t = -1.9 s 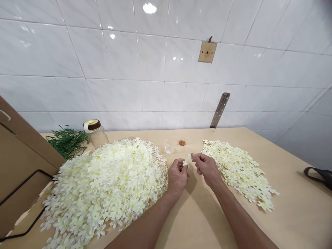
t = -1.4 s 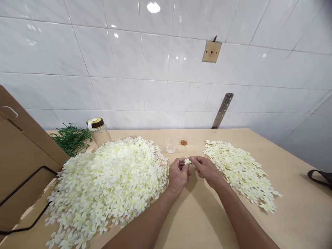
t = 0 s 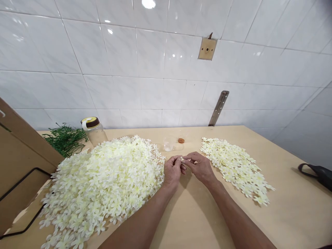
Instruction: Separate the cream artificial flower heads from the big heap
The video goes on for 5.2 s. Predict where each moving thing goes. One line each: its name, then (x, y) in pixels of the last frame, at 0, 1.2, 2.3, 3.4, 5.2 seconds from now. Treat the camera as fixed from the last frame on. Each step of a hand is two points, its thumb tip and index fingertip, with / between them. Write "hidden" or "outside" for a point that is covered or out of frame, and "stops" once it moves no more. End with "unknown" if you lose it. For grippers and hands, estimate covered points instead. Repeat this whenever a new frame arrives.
left hand: (182, 156)/(184, 159) (186, 162)/(184, 158) (184, 164)/(184, 157) (185, 160)/(183, 158) (186, 159)/(185, 158)
right hand: (183, 160)/(182, 159) (195, 148)/(193, 151) (185, 159)/(185, 161) (185, 158)/(185, 161) unknown

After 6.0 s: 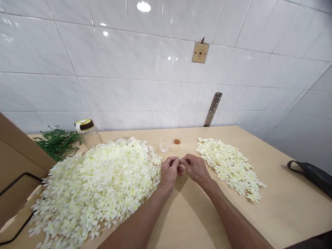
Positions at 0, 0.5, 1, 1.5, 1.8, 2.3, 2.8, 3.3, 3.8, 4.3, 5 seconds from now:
small stack of cream flower heads: (181, 161) (181, 158) (182, 157) (179, 157) (181, 161) (180, 158) (179, 158) (180, 158) (180, 159) (194, 153) (187, 157)
right hand: (181, 159)/(182, 164) (181, 161)/(180, 157) (184, 160)/(181, 155) (181, 160)/(179, 157) (183, 157)/(181, 162) (182, 159)/(179, 158) (181, 160)/(180, 159) (182, 159)/(180, 157) (181, 161)/(180, 158) (195, 149)/(193, 157) (186, 157)/(187, 159)

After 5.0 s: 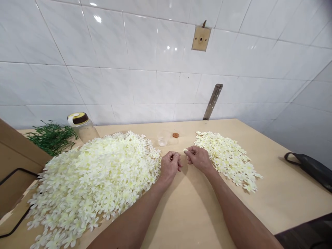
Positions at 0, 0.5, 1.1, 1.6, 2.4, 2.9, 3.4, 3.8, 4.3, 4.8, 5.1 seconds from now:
small stack of cream flower heads: (186, 150) (180, 152) (179, 152) (181, 154) (180, 153) (179, 152) (178, 152) (178, 153) (180, 155) stops
single cream flower head: hidden hidden hidden hidden hidden hidden hidden hidden hidden (186, 150) (182, 143)
right hand: (185, 150)/(186, 152) (180, 156)/(180, 150) (181, 152)/(180, 154) (183, 149)/(184, 156) (175, 149)/(172, 142) (180, 153)/(179, 151) (180, 152)/(178, 152) (181, 151)/(179, 154) (182, 150)/(183, 158) (188, 148)/(189, 155) (184, 141)/(185, 149)

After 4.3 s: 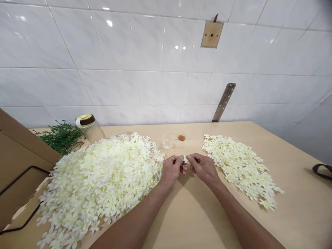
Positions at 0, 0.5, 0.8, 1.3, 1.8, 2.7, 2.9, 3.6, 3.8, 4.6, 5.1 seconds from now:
single cream flower head: hidden (192, 155) (188, 149) (167, 148) (159, 148) hidden hidden hidden hidden hidden hidden
right hand: (188, 156)/(189, 164) (194, 154)/(195, 161) (189, 146)/(191, 154) (169, 147)/(171, 154) (160, 148)/(161, 148) (187, 159)/(186, 162) (188, 158)/(187, 162) (187, 159)/(188, 165) (187, 160)/(185, 164) (193, 159)/(192, 162) (189, 163)/(185, 160)

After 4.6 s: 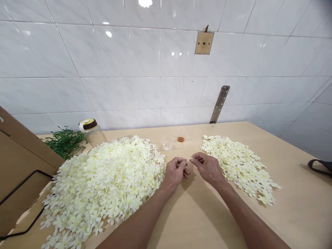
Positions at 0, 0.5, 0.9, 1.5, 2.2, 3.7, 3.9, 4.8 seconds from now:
right hand: (192, 158)/(192, 162) (188, 163)/(184, 160) (188, 161)/(184, 161) (189, 161)/(183, 159) (189, 159)/(185, 163) (187, 161)/(186, 159) (187, 161)/(186, 161) (189, 157)/(189, 163)

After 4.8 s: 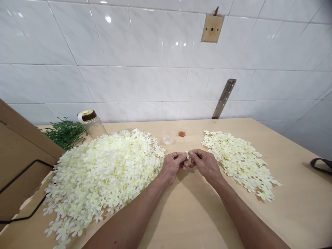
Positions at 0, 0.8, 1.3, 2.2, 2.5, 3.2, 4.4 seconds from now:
right hand: (189, 152)/(189, 158) (196, 148)/(197, 154) (175, 144)/(173, 137) (186, 154)/(185, 155) (187, 153)/(185, 156) (189, 150)/(190, 159) (185, 153)/(186, 156)

